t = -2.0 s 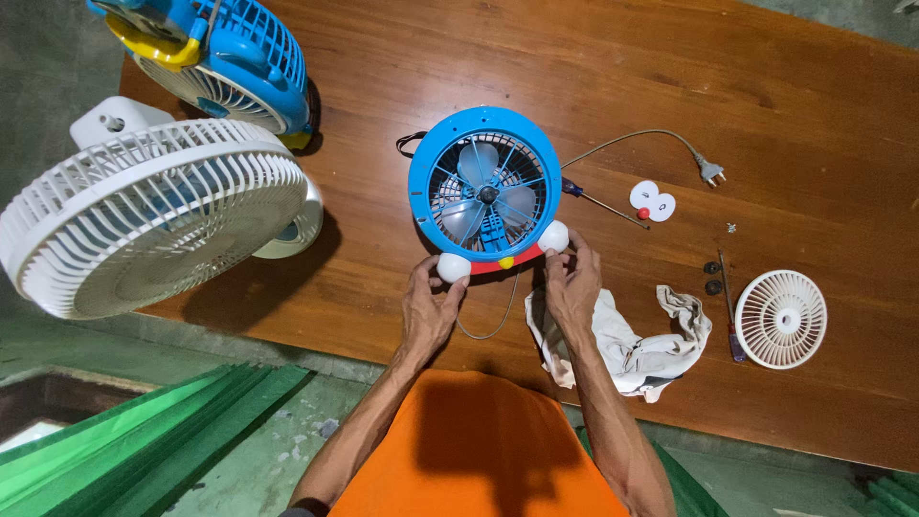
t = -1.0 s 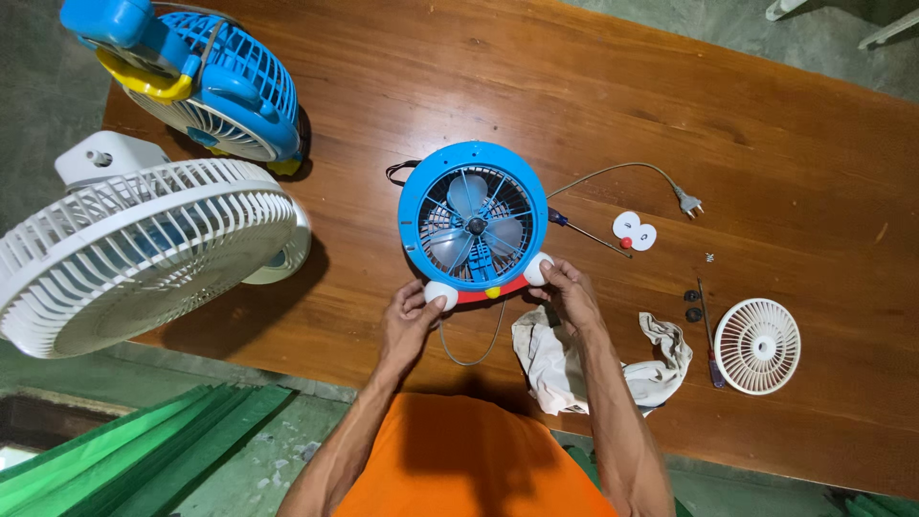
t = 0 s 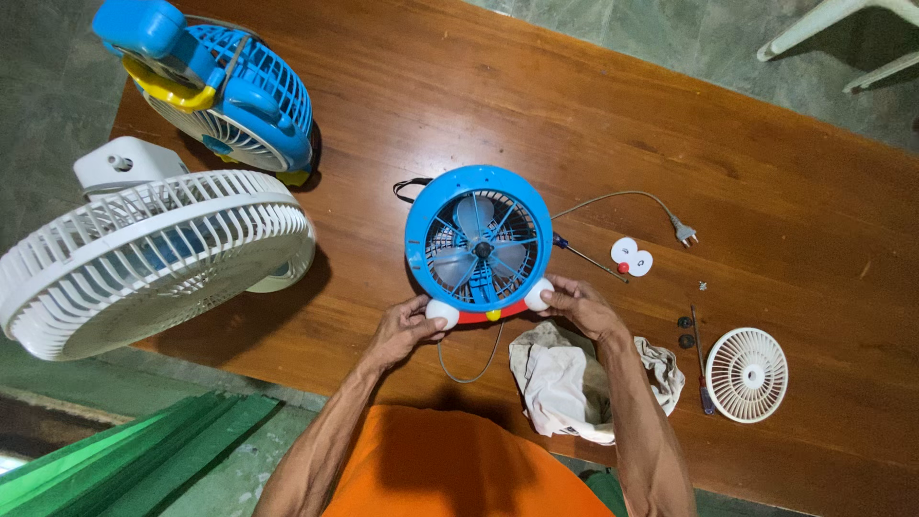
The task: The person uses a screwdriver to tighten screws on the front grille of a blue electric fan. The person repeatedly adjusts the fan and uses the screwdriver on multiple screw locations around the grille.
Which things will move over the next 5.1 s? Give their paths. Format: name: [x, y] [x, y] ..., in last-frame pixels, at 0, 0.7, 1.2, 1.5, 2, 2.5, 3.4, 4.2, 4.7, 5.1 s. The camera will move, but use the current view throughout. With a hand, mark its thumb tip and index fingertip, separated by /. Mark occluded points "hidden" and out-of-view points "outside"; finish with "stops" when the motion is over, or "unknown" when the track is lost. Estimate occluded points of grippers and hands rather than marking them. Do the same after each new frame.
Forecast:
small round blue fan: [478, 243] [481, 270] [489, 290] [486, 298] [481, 297] [481, 291] [486, 303] stops
left hand: [441, 322]/[443, 303] [436, 322]/[437, 274] [435, 247]/[433, 234] [432, 255]/[442, 239] [438, 253]/[447, 238] [435, 255]/[448, 240] [403, 299]/[397, 276] [489, 362]/[491, 350] [573, 410]/[582, 400] [645, 417]/[648, 406]
right hand: [543, 293]/[531, 280] [547, 309]/[535, 295] [543, 261]/[539, 234] [540, 268]/[538, 247] [539, 269]/[537, 249] [540, 273]/[532, 248] [561, 311]/[551, 278] [583, 346]/[586, 329] [667, 404]/[674, 390] [701, 405]/[700, 389]

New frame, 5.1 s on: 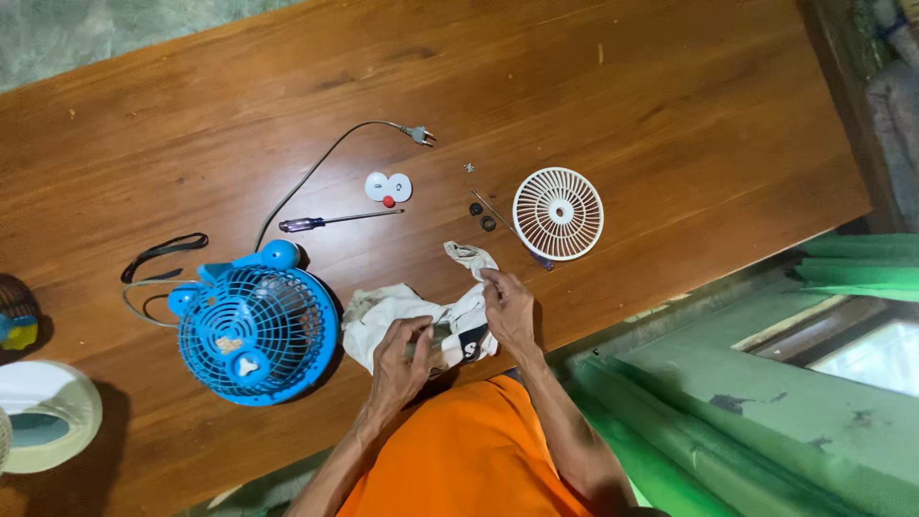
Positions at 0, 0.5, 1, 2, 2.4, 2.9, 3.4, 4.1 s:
long screwdriver with purple and red handle: [517, 237] [517, 237] [498, 249] [511, 231] [519, 223] [507, 241] [458, 268] [378, 307]
left hand: [427, 333]/[426, 321] [462, 259]/[459, 255] [472, 199]/[471, 190] [474, 195]/[471, 189] [472, 206]/[473, 198] [451, 216]/[452, 211] [398, 282]/[402, 276] [234, 322]/[260, 321]
right hand: [489, 285]/[484, 272] [514, 255]/[514, 253] [501, 263]/[509, 270] [515, 239]/[515, 242] [520, 230]/[521, 227] [510, 230]/[511, 230] [464, 262]/[447, 262] [395, 303]/[390, 294]

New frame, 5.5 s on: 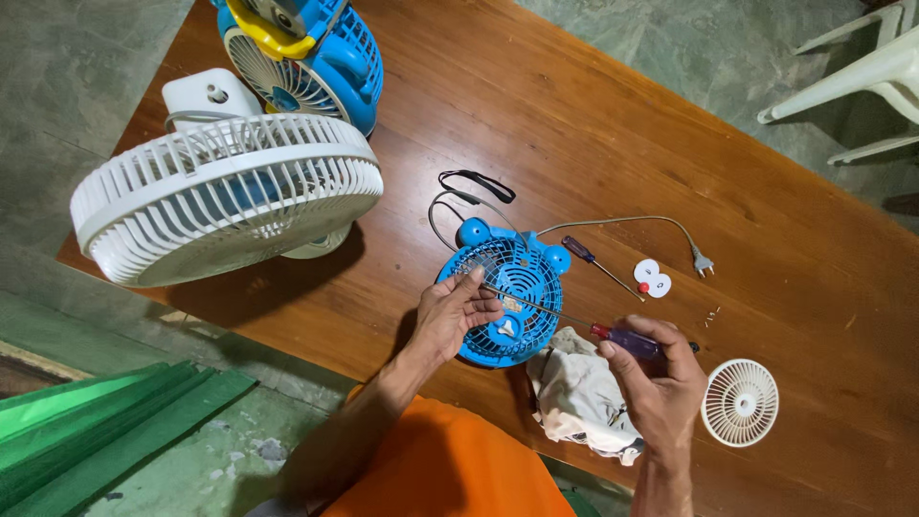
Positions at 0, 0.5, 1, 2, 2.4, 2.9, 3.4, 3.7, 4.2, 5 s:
small round blue fan: [500, 297] [500, 297] [507, 309] stops
long screwdriver with purple and red handle: [595, 329] [590, 304] [575, 274] [554, 260] [549, 258] [524, 255] [503, 250] stops
small silver screw: [482, 286] [476, 269] [465, 240] hidden hidden hidden hidden hidden hidden hidden
left hand: [475, 271]/[483, 281] [463, 258]/[483, 270] [461, 241]/[455, 243] [484, 238]/[477, 261] stops
right hand: [606, 349]/[629, 322] [609, 321]/[639, 291] [591, 286]/[614, 258] [562, 268]/[579, 248] [559, 271]/[574, 250] [530, 261]/[535, 237] [496, 252]/[518, 242] [500, 246]/[536, 248] stops

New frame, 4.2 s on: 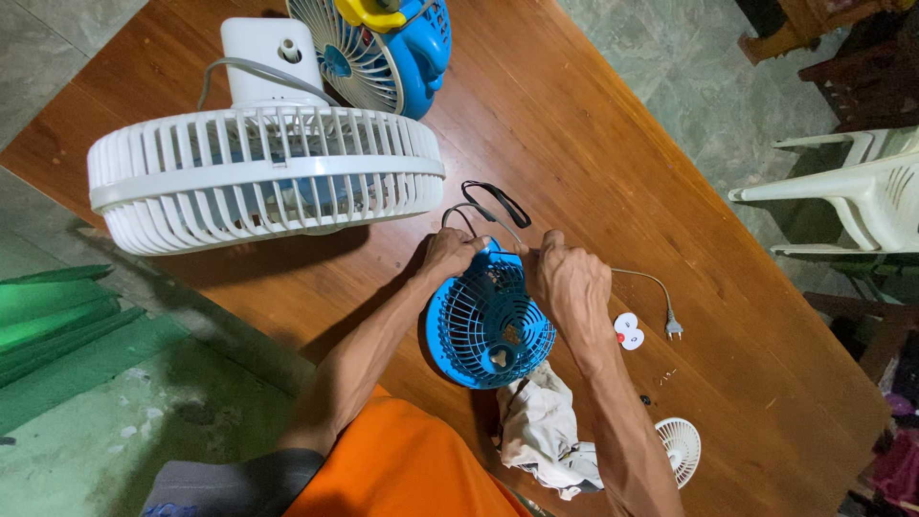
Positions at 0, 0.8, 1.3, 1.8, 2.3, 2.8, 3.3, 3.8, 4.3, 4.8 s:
small round blue fan: [490, 317] [489, 313] [487, 315] [485, 307] [484, 309] [482, 297] stops
long screwdriver with purple and red handle: [524, 254] [521, 252] [527, 253] [527, 244] [523, 233] hidden hidden hidden hidden hidden
left hand: [488, 239]/[472, 258] [488, 237]/[470, 257] [485, 236]/[468, 251] [437, 280]/[435, 280] [436, 277]/[440, 282] [433, 263]/[442, 268] stops
right hand: [523, 249]/[552, 258] [523, 249]/[551, 257] [526, 248]/[545, 245] [531, 241]/[548, 245] [523, 233]/[541, 229] [522, 226]/[541, 217] [526, 218]/[542, 213] [526, 224]/[541, 209] [523, 219]/[537, 209] [521, 228]/[529, 220]

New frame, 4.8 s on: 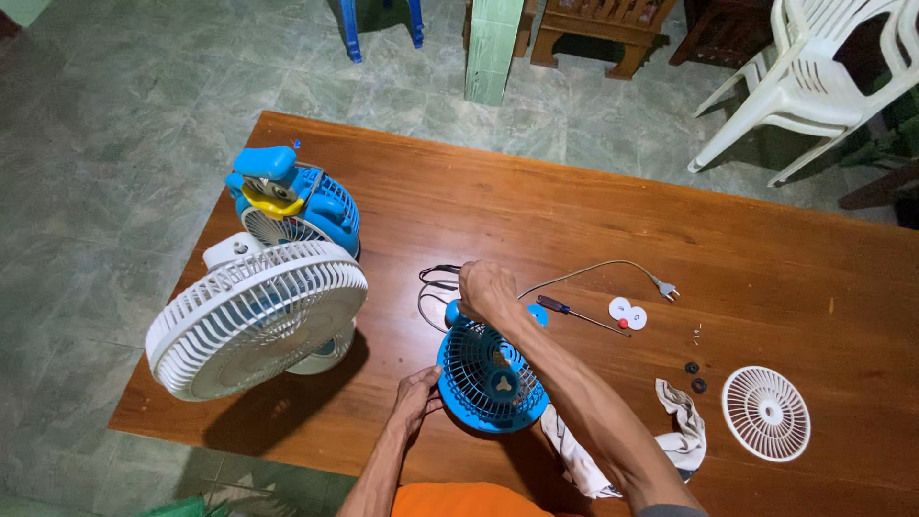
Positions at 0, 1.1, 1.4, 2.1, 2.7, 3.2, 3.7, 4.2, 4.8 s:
small round blue fan: [494, 369] [492, 366] [490, 367] [489, 367] [489, 367] [497, 368] [524, 355] stops
long screwdriver with purple and red handle: hidden hidden hidden hidden hidden [468, 283] [477, 313] [476, 314] [508, 305]
left hand: [437, 369]/[448, 369] [438, 367]/[447, 367] [438, 366]/[448, 365] [437, 366]/[447, 366] [433, 364]/[442, 364] [466, 369]/[442, 361] [468, 384]/[471, 380] [461, 341]/[460, 320] [463, 341]/[457, 321]
right hand: [468, 297]/[470, 288] [464, 292]/[471, 290] [468, 292]/[473, 283] [465, 292]/[471, 282] [465, 292]/[468, 274] [466, 292]/[471, 283] [479, 322]/[479, 313] [477, 321]/[481, 314] [506, 311]/[514, 305]

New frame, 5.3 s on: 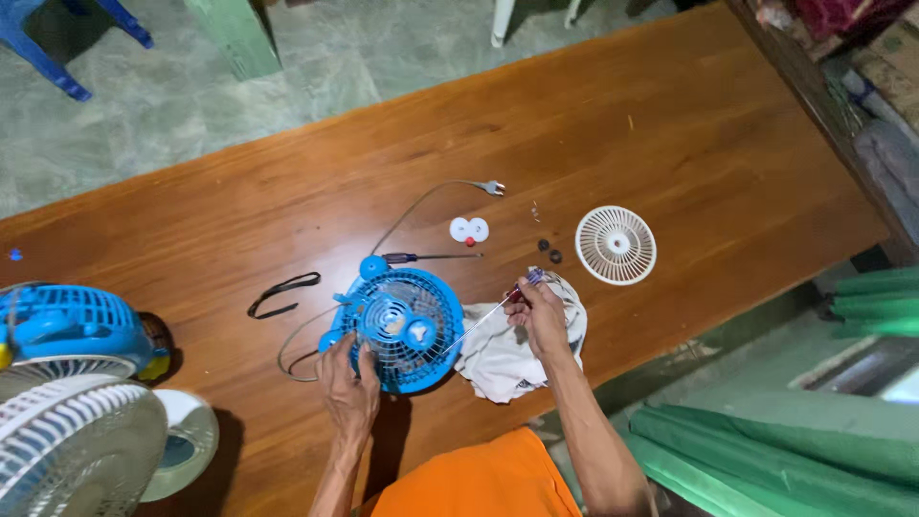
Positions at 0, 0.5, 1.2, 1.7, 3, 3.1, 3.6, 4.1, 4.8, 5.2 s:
long screwdriver with purple and red handle: [510, 297] [573, 301] [618, 276] [620, 249] [591, 233] [578, 233] [500, 251] [452, 289] [433, 307] [433, 309]
small silver screw: hidden hidden hidden hidden [485, 259] [469, 270] [403, 315] [361, 349] [350, 365] [347, 368]
left hand: [366, 349]/[352, 335] [491, 322]/[487, 308] [539, 242]/[532, 240] [545, 214]/[537, 212] [486, 265]/[483, 263] [468, 277]/[467, 274] [392, 319]/[403, 323] [345, 347]/[365, 347] [335, 363]/[352, 368] [331, 368]/[351, 371]
right hand: [524, 277]/[518, 285] [597, 289]/[587, 294] [647, 274]/[634, 277] [652, 250]/[640, 253] [617, 221]/[609, 227] [603, 219]/[596, 224] [525, 230]/[522, 227] [475, 266]/[473, 260] [458, 285]/[457, 279] [455, 287]/[454, 284]

